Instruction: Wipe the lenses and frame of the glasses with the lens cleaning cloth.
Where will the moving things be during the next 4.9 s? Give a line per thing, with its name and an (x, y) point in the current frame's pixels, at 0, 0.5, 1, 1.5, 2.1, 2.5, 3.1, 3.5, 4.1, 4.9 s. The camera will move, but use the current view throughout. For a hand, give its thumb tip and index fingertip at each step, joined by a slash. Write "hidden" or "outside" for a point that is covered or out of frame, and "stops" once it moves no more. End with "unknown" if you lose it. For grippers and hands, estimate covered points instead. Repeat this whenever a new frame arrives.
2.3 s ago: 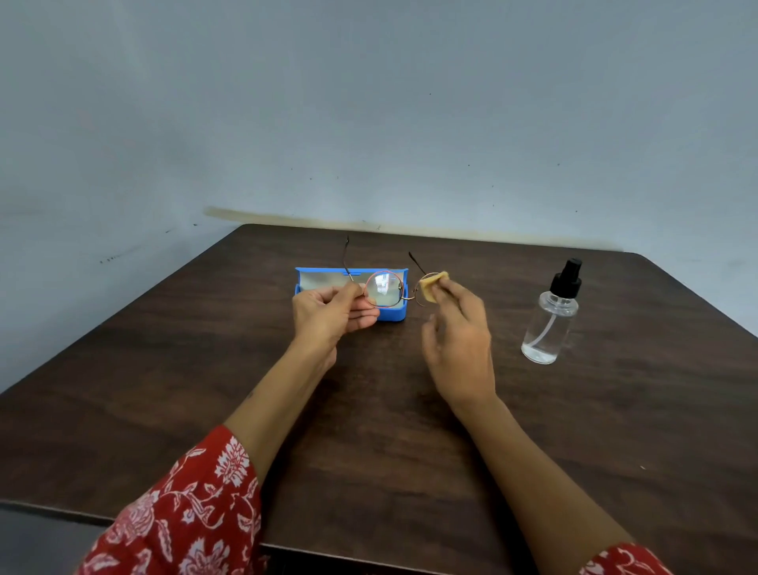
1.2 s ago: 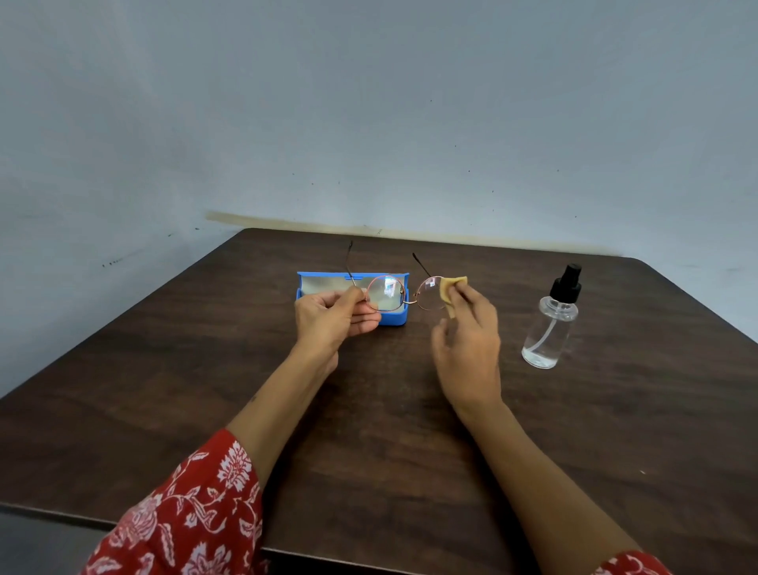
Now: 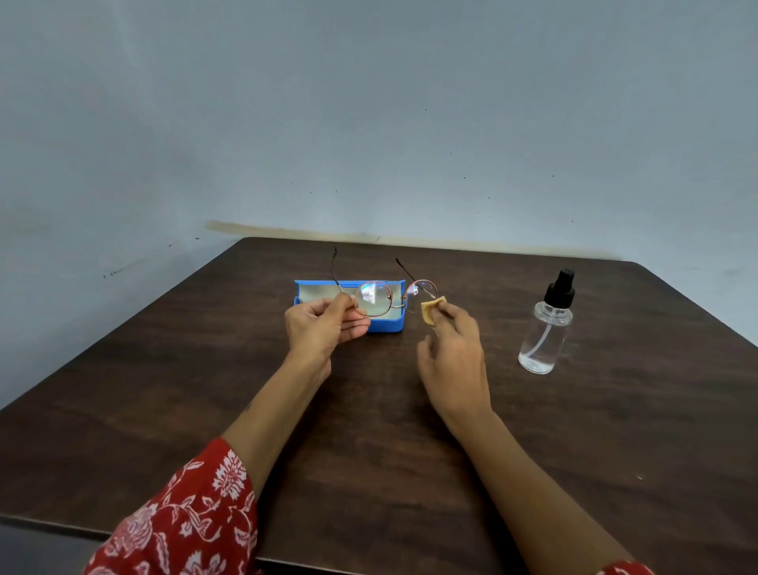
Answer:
yellow lens cleaning cloth: (432, 309) (410, 312) (406, 308) (406, 304) (433, 296) (429, 296) (413, 303) (422, 304) (408, 303) (409, 304)
right hand: (432, 337)/(433, 303) (414, 354)/(410, 315) (412, 347)/(407, 306) (412, 351)/(407, 306) (424, 341)/(431, 295) (424, 340)/(429, 293) (415, 343)/(415, 300) (419, 340)/(421, 300) (409, 347)/(408, 302) (408, 345)/(408, 301)

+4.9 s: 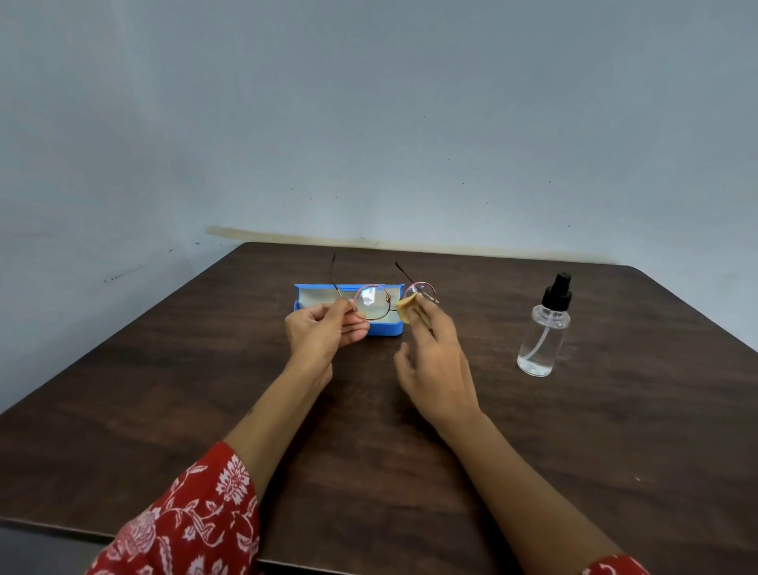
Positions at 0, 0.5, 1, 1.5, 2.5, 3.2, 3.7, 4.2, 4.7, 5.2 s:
thin metal-framed glasses: (394, 300) (397, 300) (397, 300) (398, 302) (403, 301) (425, 315) (433, 332) (415, 337) (420, 340) (421, 347)
yellow lens cleaning cloth: (409, 307) (430, 306) (408, 306) (421, 297) (469, 331) (469, 320) (491, 325) (467, 330) stops
left hand: (352, 305)/(358, 308) (353, 306)/(357, 308) (354, 305)/(359, 308) (357, 305)/(361, 307) (355, 304)/(362, 306) (376, 307)/(382, 309) (389, 333)/(388, 324) (373, 337)/(370, 330) (378, 342)/(376, 338) (380, 346)/(377, 342)
right hand: (408, 348)/(408, 304) (426, 337)/(429, 299) (412, 343)/(411, 302) (424, 333)/(425, 295) (477, 329)/(464, 311) (474, 313)/(467, 314) (475, 327)/(487, 315) (476, 333)/(474, 317) (464, 324)/(466, 312) (466, 329)/(467, 321)

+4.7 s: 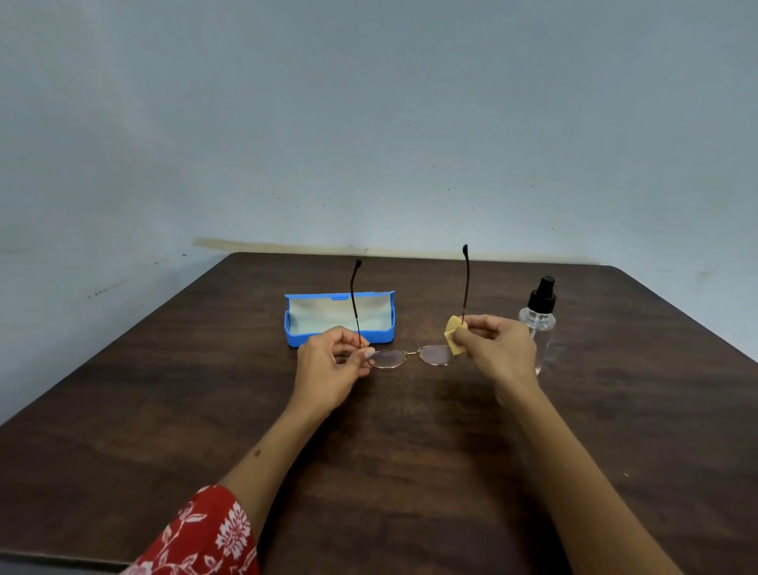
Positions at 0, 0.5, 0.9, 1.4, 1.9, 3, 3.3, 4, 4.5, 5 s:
yellow lens cleaning cloth: (455, 334) (457, 340) (456, 341) (455, 347) (456, 338) (461, 317) (457, 334) (456, 339) (456, 343) (456, 347)
right hand: (453, 330)/(456, 318) (456, 334)/(457, 327) (457, 330)/(458, 328) (456, 335)/(457, 332) (455, 334)/(457, 323) (462, 309)/(467, 306) (459, 324)/(463, 325) (457, 330)/(460, 328) (456, 337)/(460, 331) (457, 337)/(460, 333)

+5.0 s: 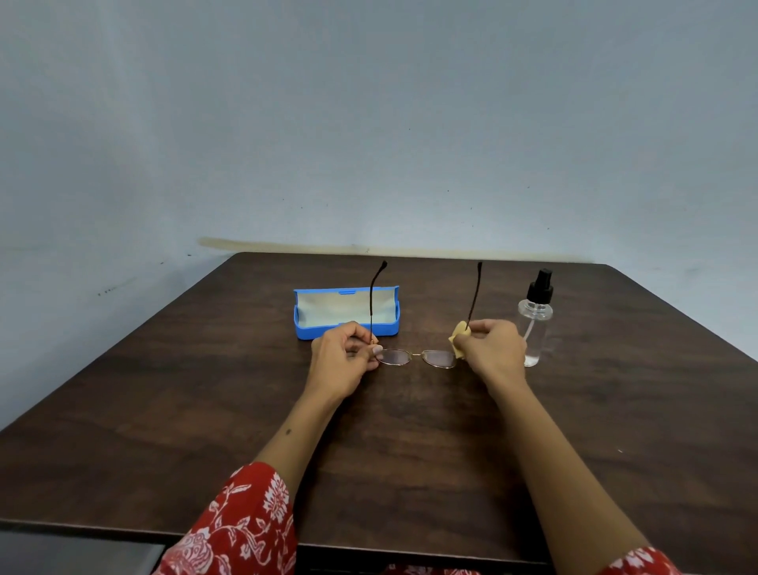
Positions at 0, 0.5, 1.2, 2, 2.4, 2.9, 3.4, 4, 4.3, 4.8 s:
thin metal-framed glasses: (417, 349) (417, 347) (417, 348) (418, 346) (417, 346) (418, 347) (418, 348) (418, 348) (394, 354) (431, 356)
yellow lens cleaning cloth: (458, 338) (463, 319) (461, 328) (460, 326) (460, 321) (469, 299) (472, 281) (479, 236) (387, 310) (368, 295)
right hand: (460, 328)/(462, 324) (465, 311)/(465, 308) (462, 321)/(463, 317) (463, 316)/(463, 315) (463, 312)/(462, 314) (468, 293)/(469, 289) (473, 275)/(474, 272) (479, 235)/(483, 222) (385, 317)/(385, 298) (367, 297)/(369, 288)

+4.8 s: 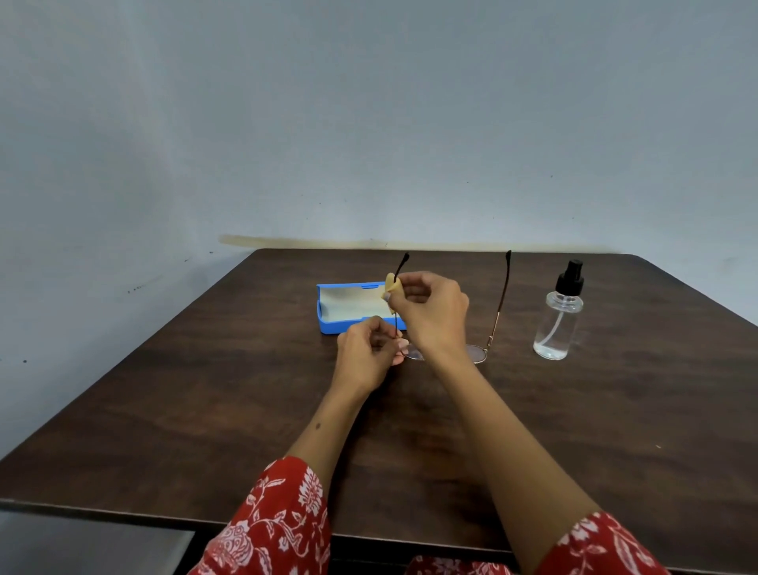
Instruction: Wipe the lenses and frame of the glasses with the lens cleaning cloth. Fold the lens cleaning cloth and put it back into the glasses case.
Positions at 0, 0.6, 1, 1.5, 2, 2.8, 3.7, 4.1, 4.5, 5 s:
thin metal-framed glasses: (456, 350) (463, 348) (465, 350) (430, 348) (447, 345) (481, 355) stops
yellow lens cleaning cloth: (392, 289) (394, 299) (389, 280) (390, 261) (506, 344) (524, 345) (434, 372) (409, 393) (386, 389) (326, 367)
left hand: (399, 343)/(400, 338) (394, 343)/(396, 340) (396, 343)/(398, 341) (399, 341)/(397, 340) (404, 340)/(400, 337) (444, 356)/(437, 351) (421, 363)/(422, 344) (401, 367)/(400, 359) (380, 356)/(378, 364) (310, 361)/(310, 352)
right hand: (391, 291)/(393, 282) (393, 304)/(390, 287) (389, 285)/(387, 270) (390, 265)/(390, 253) (503, 336)/(502, 332) (522, 337)/(519, 333) (454, 354)/(428, 351) (409, 367)/(400, 359) (384, 346)/(375, 342) (349, 368)/(343, 357)

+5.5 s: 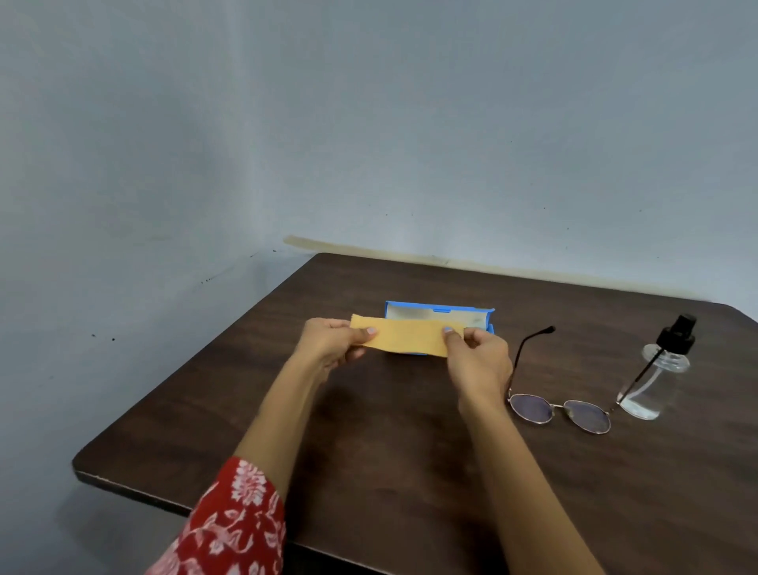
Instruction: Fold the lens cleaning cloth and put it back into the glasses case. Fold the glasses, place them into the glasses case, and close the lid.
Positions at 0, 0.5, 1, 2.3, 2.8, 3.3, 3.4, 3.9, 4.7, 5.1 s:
thin metal-framed glasses: (559, 401) (559, 401) (559, 401) (559, 401) (559, 401) (559, 401) (559, 401) (547, 398) (522, 396) (519, 401)
yellow lens cleaning cloth: (406, 336) (433, 326) (437, 334) (433, 338) stops
left hand: (378, 331)/(368, 328) (405, 318)/(394, 329) (408, 327)/(399, 329) (399, 329)/(385, 320) (394, 325)/(369, 307) (468, 361)/(463, 351) (488, 373)/(481, 362) (500, 384)/(499, 377) (486, 378)/(491, 368) (481, 387)/(487, 378)
right hand: (453, 325)/(451, 336) (475, 318)/(479, 326) (468, 324)/(481, 330) (480, 330)/(479, 328) (456, 353)/(474, 319) (634, 394)/(607, 379) (651, 410)/(640, 394) (610, 398)/(601, 389) (584, 398)/(573, 390) (582, 400)/(576, 401)

